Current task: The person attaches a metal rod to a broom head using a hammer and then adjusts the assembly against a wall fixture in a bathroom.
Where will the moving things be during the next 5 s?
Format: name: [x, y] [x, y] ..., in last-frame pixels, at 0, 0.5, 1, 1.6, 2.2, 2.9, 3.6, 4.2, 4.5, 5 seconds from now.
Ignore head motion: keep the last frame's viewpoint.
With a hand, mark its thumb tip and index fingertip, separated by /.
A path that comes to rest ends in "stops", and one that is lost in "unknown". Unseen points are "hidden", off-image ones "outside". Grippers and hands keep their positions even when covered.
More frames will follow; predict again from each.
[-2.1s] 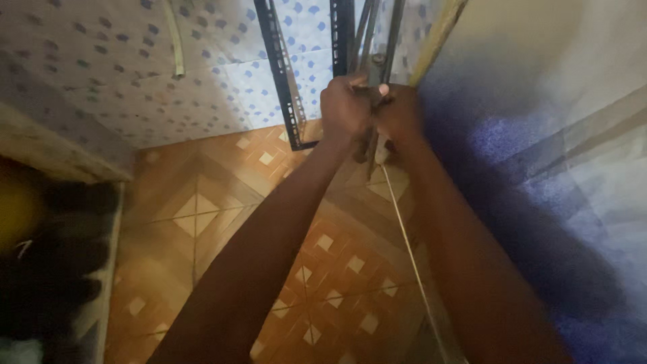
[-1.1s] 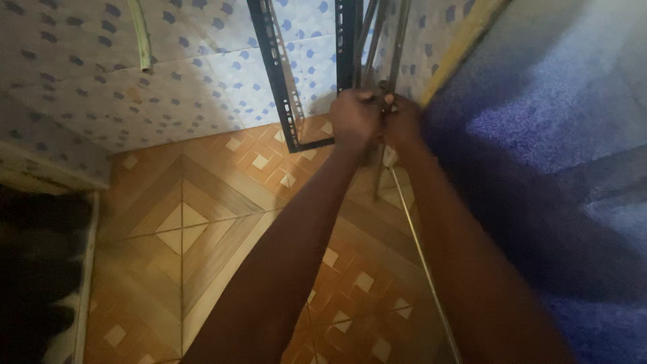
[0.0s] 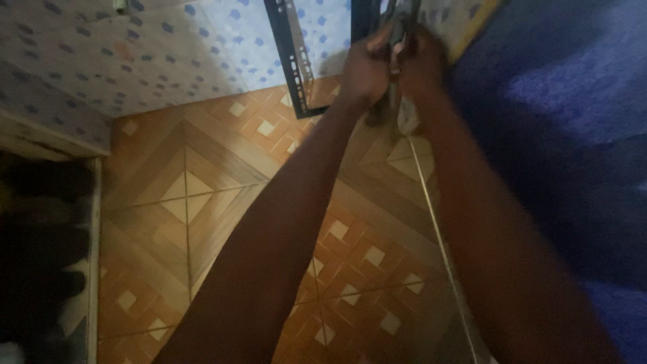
bundle of metal rods: [395, 36] [407, 51] [409, 55] [409, 47] [411, 45] [396, 38] outside outside stops
left hand: [400, 46]/[397, 22] [403, 61]/[402, 33] [407, 58]/[413, 37] [402, 69]/[412, 55] [403, 70]/[411, 56] [395, 59]/[399, 44] outside [390, 5]/[369, 17] [421, 23]/[426, 44] [332, 72]/[336, 70]
right hand: [397, 43]/[398, 25] [415, 41]/[416, 30] [420, 50]/[431, 35] [430, 33]/[434, 28] [423, 43]/[431, 36] [410, 45]/[412, 38] outside [443, 7]/[426, 26] [478, 29]/[436, 42] [410, 40]/[383, 56]

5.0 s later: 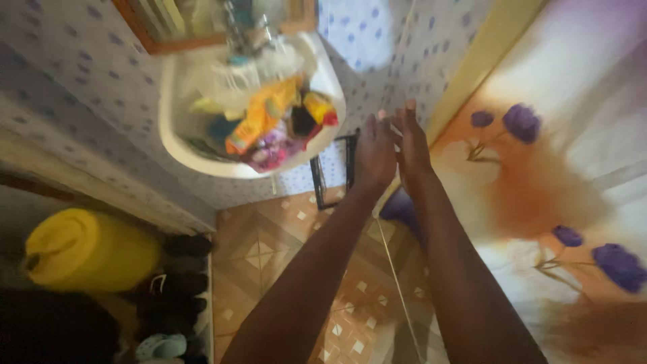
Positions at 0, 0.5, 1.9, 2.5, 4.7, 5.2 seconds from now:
left hand: [381, 119]/[377, 118] [333, 78]/[337, 70] unknown
right hand: [413, 109]/[398, 113] [385, 72]/[369, 79] unknown

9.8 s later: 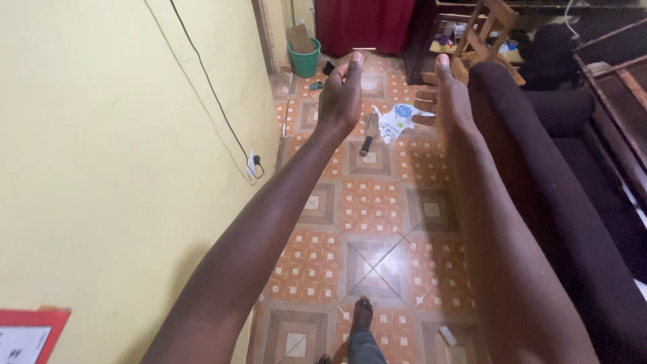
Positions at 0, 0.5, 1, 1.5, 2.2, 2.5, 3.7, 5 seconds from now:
left hand: [358, 55]/[355, 67] outside/[357, 13] outside outside outside outside [349, 53]/[348, 58] [353, 92]/[350, 100]
right hand: [445, 58]/[429, 77] outside/[406, 21] outside outside outside outside [358, 49]/[356, 54] [358, 92]/[359, 100]

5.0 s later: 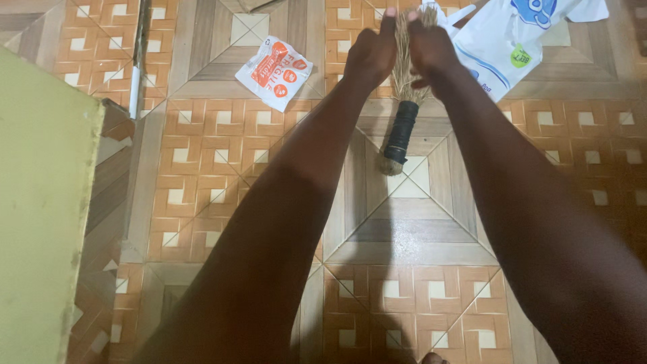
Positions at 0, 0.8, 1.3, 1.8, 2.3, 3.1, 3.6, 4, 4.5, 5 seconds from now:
straw hand broom with black handle: [407, 93] [399, 91] [379, 40] [291, 28] [272, 69] [321, 71] [349, 45] [292, 106] [308, 51] [228, 83]
left hand: [390, 11]/[375, 41] [380, 58]/[375, 79] [367, 44]/[355, 62] [294, 24]/[290, 34] [271, 71]/[272, 90] [325, 110]/[325, 105] [281, 91]/[296, 52] [303, 121]/[309, 109] [323, 84]/[328, 63] [258, 109]/[256, 87]
right hand: [414, 14]/[413, 44] [380, 117]/[406, 111] [370, 52]/[373, 65] [305, 73]/[311, 59] [299, 106]/[301, 101] [347, 103]/[352, 94] [359, 81]/[368, 72] [320, 127]/[322, 118] [315, 84]/[334, 71] [244, 97]/[249, 103]

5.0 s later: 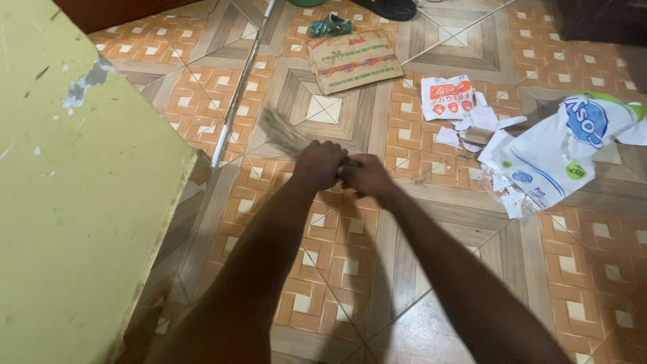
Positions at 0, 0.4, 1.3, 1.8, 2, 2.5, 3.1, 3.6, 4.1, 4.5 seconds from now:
straw hand broom with black handle: [311, 152] [337, 136] [279, 138] [306, 141] [330, 129] [346, 158] [386, 177] [444, 114] [482, 102] [555, 140]
left hand: [342, 179]/[344, 161] [357, 167]/[361, 150] [278, 176]/[290, 162] [327, 169]/[332, 162] [351, 168]/[356, 158] [375, 180]/[376, 166] [425, 189]/[426, 180] [447, 138]/[439, 132] [458, 121]/[465, 110] [499, 143]/[514, 150]
right hand: [341, 169]/[341, 174] [355, 164]/[362, 155] [268, 176]/[284, 172] [312, 169]/[322, 172] [338, 167]/[351, 166] [373, 176]/[380, 177] [436, 195]/[430, 191] [456, 133]/[447, 144] [476, 121]/[461, 135] [508, 145]/[494, 145]

